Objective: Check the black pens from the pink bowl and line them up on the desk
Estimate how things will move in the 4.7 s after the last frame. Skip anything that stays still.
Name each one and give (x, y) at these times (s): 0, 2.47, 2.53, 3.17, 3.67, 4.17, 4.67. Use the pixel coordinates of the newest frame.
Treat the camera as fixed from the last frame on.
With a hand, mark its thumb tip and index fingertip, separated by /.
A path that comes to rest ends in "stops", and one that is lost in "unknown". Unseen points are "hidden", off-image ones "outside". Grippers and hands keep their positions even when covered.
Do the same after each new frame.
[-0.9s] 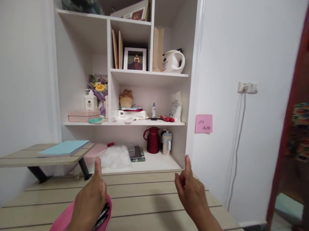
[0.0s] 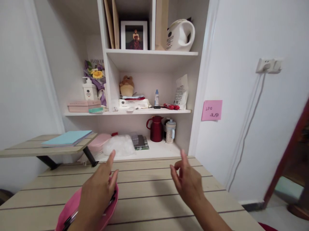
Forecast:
pink bowl: (88, 209) (88, 212) (87, 213) (87, 223) (92, 230) outside outside
left hand: (115, 171)/(113, 155) (84, 221)/(93, 199) (84, 223)/(93, 199) outside/(93, 201) outside/(95, 202) (89, 224)/(85, 211) outside
right hand: (174, 168)/(182, 151) outside outside outside outside outside (237, 225)/outside

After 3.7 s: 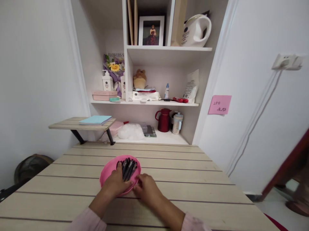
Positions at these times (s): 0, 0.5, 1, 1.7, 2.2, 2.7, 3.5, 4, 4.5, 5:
pink bowl: (121, 175) (124, 175) (127, 170) stops
black pen: hidden hidden hidden hidden hidden (144, 156) (180, 196) (176, 192) (175, 196) (174, 196)
pen cap: hidden hidden hidden hidden hidden (146, 151) (207, 174) (185, 174) stops
left hand: (131, 181)/(120, 163) (119, 171)/(114, 166) (117, 161)/(118, 178) (124, 145)/(125, 161) (134, 170)/(130, 167) (149, 164)/(148, 170) (185, 191)/(184, 196) (180, 183)/(181, 186) stops
right hand: (137, 188)/(136, 186) (143, 183)/(142, 180) (215, 164)/(208, 178) (204, 144)/(195, 155) (176, 200)/(172, 191) (180, 188)/(180, 190) (201, 167)/(197, 176) (182, 170)/(181, 173) (178, 172)/(179, 178) (179, 170)/(182, 179)

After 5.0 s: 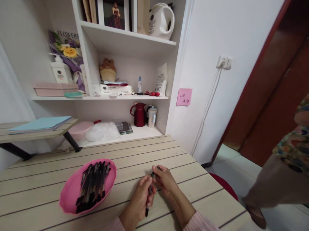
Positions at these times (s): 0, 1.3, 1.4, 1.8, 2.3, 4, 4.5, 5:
black pen: (150, 193) (150, 194) (150, 194) (149, 194) (148, 185) (173, 149) stops
pen cap: (159, 168) (158, 168) (158, 168) (158, 167) (159, 170) (175, 146) (174, 145) (166, 162)
left hand: (153, 178)/(155, 182) (154, 178)/(155, 183) (154, 178)/(155, 183) (154, 177)/(154, 183) (148, 174)/(147, 174) unknown
right hand: (153, 165)/(156, 173) (153, 167)/(154, 172) (153, 168)/(154, 172) (153, 167)/(154, 172) (151, 171)/(154, 174) (175, 150)/(174, 149) (173, 149)/(172, 150) (156, 181)/(157, 182)

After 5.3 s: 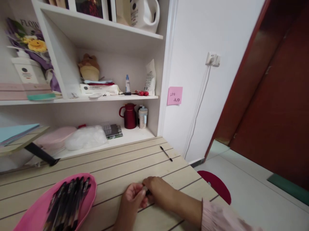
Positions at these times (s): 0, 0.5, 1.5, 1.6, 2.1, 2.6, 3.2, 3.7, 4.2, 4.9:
pen cap: (147, 191) (151, 185) (167, 150) stops
right hand: (147, 200)/(144, 193) (160, 186)/(157, 188) (168, 150)/(170, 150) (168, 150)/(170, 151) (171, 153)/(172, 154) (169, 152)/(170, 151) (175, 155)/(172, 152) (172, 156)/(169, 151) (180, 158)/(178, 158) (173, 155)/(170, 155)

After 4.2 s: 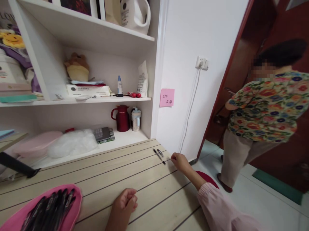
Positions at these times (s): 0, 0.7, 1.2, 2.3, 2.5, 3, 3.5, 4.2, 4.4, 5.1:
black pen: hidden hidden hidden hidden hidden hidden (50, 215) outside outside outside
pen cap: hidden hidden hidden hidden hidden hidden (54, 204) (114, 218) (132, 230) (150, 197)
left hand: (138, 195)/(136, 194) (137, 196)/(136, 195) (137, 196)/(136, 195) (137, 196)/(136, 195) (138, 205)/(140, 198) (39, 221)/outside outside outside outside outside
right hand: (173, 160)/(171, 160) (166, 158)/(164, 158) (166, 158)/(165, 159) (170, 159)/(167, 159) (168, 170)/(165, 171) unknown

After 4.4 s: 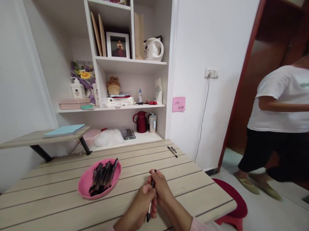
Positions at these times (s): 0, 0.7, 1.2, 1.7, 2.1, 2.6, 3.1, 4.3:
black pen: (151, 200) (152, 193) (149, 187) (148, 187) (148, 188) (147, 189) (146, 180) hidden
pen cap: (154, 177) (165, 168) (159, 169) (159, 167) (159, 168) (159, 169) (156, 178) hidden
left hand: (158, 188)/(158, 193) (156, 183)/(158, 185) (154, 176)/(156, 183) (152, 178)/(154, 183) (152, 178)/(154, 184) (151, 178)/(155, 183) (146, 172)/(148, 171) (147, 171)/(151, 174)
right hand: (151, 168)/(150, 173) (163, 161)/(164, 166) (153, 168)/(156, 173) (153, 166)/(154, 171) (154, 166)/(155, 172) (153, 168)/(154, 172) (149, 179)/(153, 181) (169, 153)/(168, 152)

